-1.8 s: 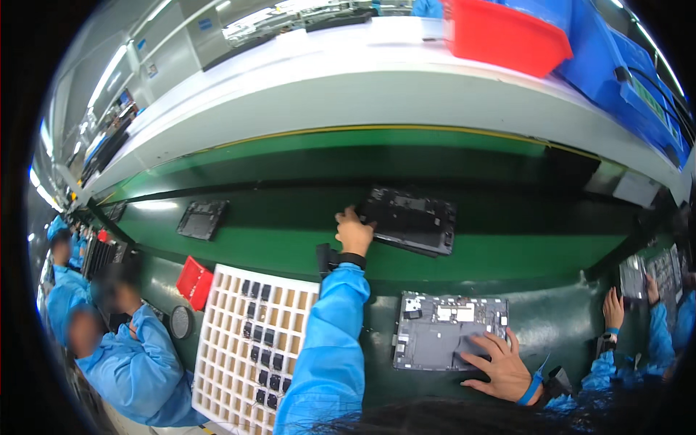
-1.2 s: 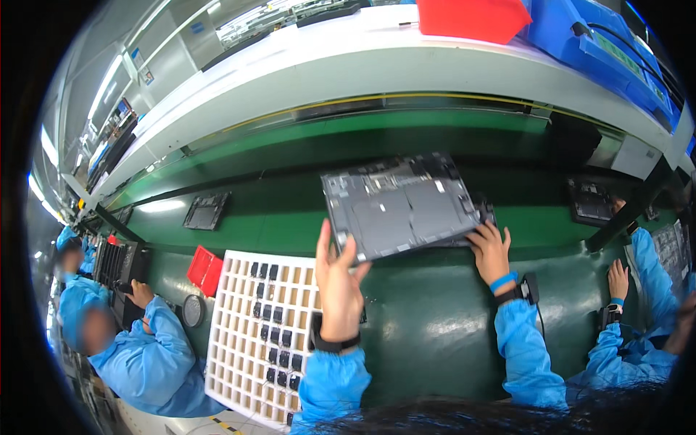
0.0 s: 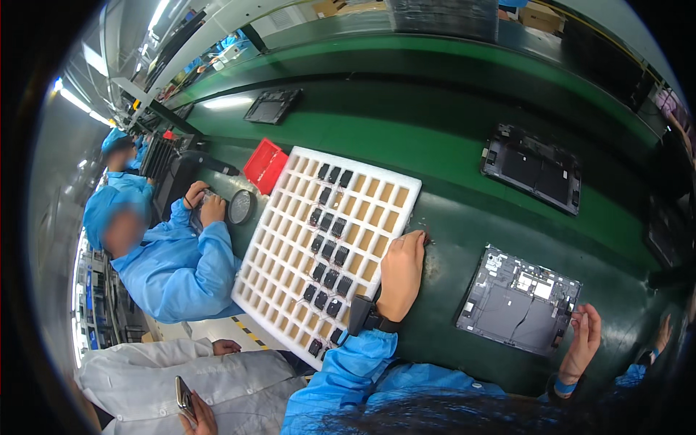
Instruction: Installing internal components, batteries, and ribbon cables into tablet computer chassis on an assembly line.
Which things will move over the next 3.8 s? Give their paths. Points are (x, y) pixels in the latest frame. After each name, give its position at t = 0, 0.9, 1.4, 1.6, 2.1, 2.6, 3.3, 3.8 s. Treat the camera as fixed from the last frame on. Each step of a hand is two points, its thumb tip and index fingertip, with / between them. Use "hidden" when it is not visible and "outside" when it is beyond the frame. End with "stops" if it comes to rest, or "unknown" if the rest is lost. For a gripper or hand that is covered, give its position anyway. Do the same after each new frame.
shielded circuit board: (533, 283) (533, 283) (533, 283) (533, 283) (533, 283) (528, 290) (536, 302) (536, 303)
small black wired speaker: hidden (461, 287) (473, 297) (478, 296) (482, 306) (479, 280) (492, 289) (494, 292)
left hand: (421, 239)/(419, 233) (479, 280)/(478, 267) (496, 296)/(497, 289) (500, 293)/(500, 288) (505, 303)/(505, 298) (496, 274)/(494, 274) (509, 286)/(507, 285) (509, 289)/(507, 286)
right hand: (586, 318)/(586, 306) (498, 297)/(504, 284) (515, 295)/(503, 297) (519, 301)/(522, 287) (516, 307)/(511, 310) (553, 284)/(558, 276) (548, 303)/(554, 288) (549, 304)/(555, 288)

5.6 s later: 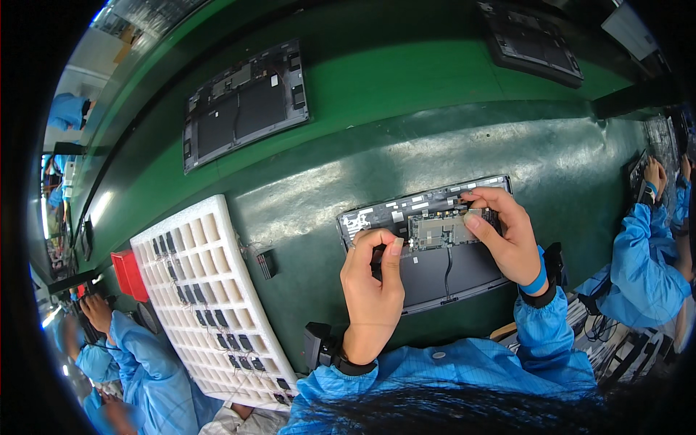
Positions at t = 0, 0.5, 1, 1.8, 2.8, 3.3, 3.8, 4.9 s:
shielded circuit board: (447, 229) (447, 230) (453, 229) (449, 228) (451, 231) (466, 241) (477, 233) (452, 226)
small black wired speaker: (377, 258) (384, 258) (382, 268) hidden hidden (405, 278) hidden hidden
left hand: (394, 240)/(391, 237) (399, 240)/(396, 238) (409, 246)/(410, 239) (403, 245)/(404, 237) (405, 247)/(406, 243) (436, 262)/(432, 243) (438, 257)/(432, 240) (410, 241)/(415, 214)
right hand: (467, 222)/(464, 195) (467, 222)/(464, 196) (473, 223)/(474, 195) (468, 224)/(468, 201) (468, 226)/(469, 209) (472, 242)/(481, 210) (500, 227)/(509, 197) (481, 236)/(484, 211)

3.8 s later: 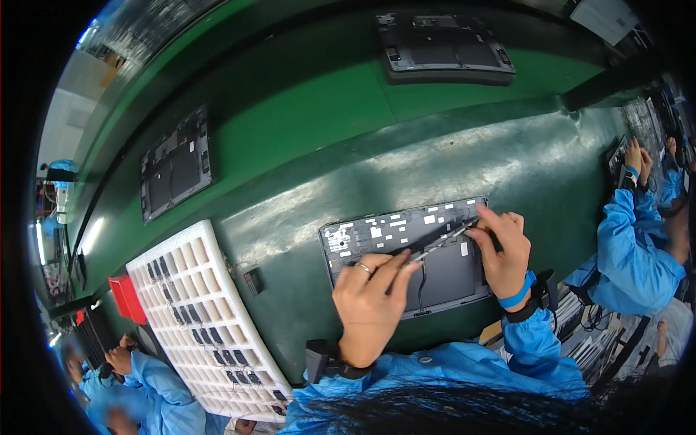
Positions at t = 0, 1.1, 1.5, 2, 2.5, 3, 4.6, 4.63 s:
gray tablet chassis: (445, 45) (445, 45) (445, 45) (445, 45) (445, 45) (445, 45) (360, 54) (354, 53)
shielded circuit board: (444, 240) (418, 234) (418, 232) (425, 225) (425, 224) (428, 222) (416, 236) (415, 237)
shielded circuit board: (440, 22) (440, 22) (440, 22) (440, 22) hidden hidden (357, 26) (351, 27)
left hand: (410, 266)/(403, 250) (382, 253)/(384, 227) (382, 269)/(403, 238) (408, 283)/(430, 241) (408, 286)/(433, 246) (411, 283)/(433, 251) (433, 308)/(440, 272) (434, 308)/(443, 272)
right hand: (473, 231)/(478, 202) (454, 242)/(454, 218) (456, 245)/(453, 204) (447, 200)/(450, 187) (471, 260)/(479, 244) (470, 262)/(476, 250) (398, 63)/(439, 63) (391, 63)/(433, 62)

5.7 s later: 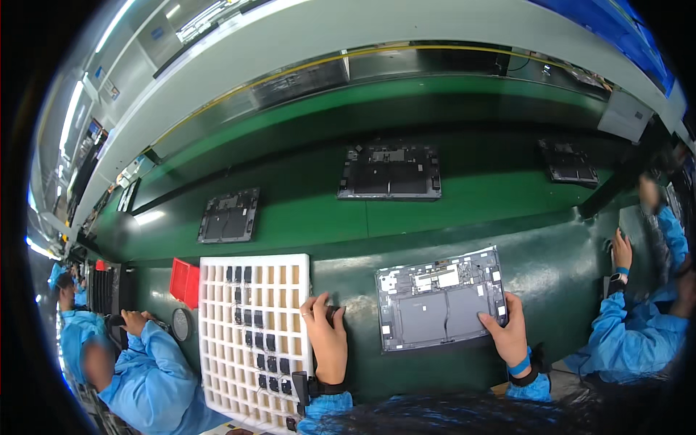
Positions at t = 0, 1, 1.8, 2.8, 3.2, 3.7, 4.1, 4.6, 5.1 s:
shielded circuit board: (442, 276) (443, 279) (443, 279) (443, 279) (443, 279) (445, 286) (450, 291) stops
small black wired speaker: (331, 314) hidden (326, 312) (393, 327) (401, 317) (391, 300) hidden hidden hidden
left hand: (342, 309)/(330, 296) (339, 309)/(329, 299) (339, 309)/(331, 296) (411, 326)/(410, 316) (422, 313)/(419, 307) (406, 293)/(405, 291) (411, 297)/(412, 296) stops
right hand: (483, 316)/(499, 295) (514, 310)/(514, 297) (509, 317)/(506, 307) (426, 328)/(424, 327) (429, 316)/(427, 311) (457, 291)/(463, 273) stops

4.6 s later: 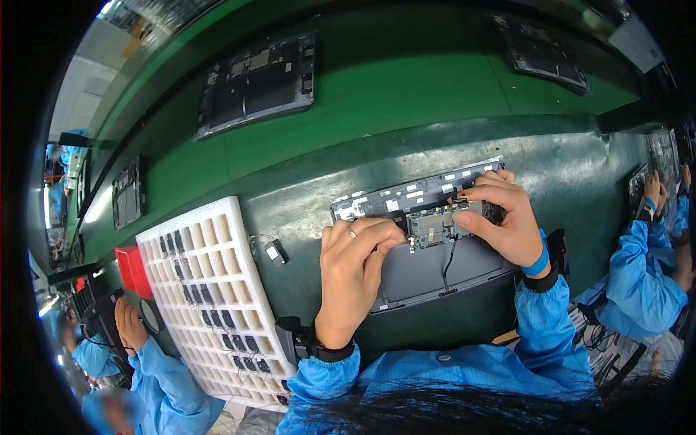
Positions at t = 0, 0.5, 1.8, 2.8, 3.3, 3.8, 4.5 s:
shielded circuit board: (444, 225) (444, 225) (443, 224) (441, 223) (450, 213) (452, 212) (441, 207)
left hand: (389, 238)/(393, 236) (390, 238)/(391, 236) (397, 240)/(399, 235) (400, 238)/(400, 239) (419, 248)/(413, 235) (412, 234)/(407, 218) (401, 228)/(391, 206)
right hand: (455, 222)/(460, 202) (455, 221)/(460, 200) (456, 220)/(461, 202) (455, 222)/(454, 208) (455, 234)/(460, 189) (487, 204)/(490, 171) (480, 204)/(480, 174)

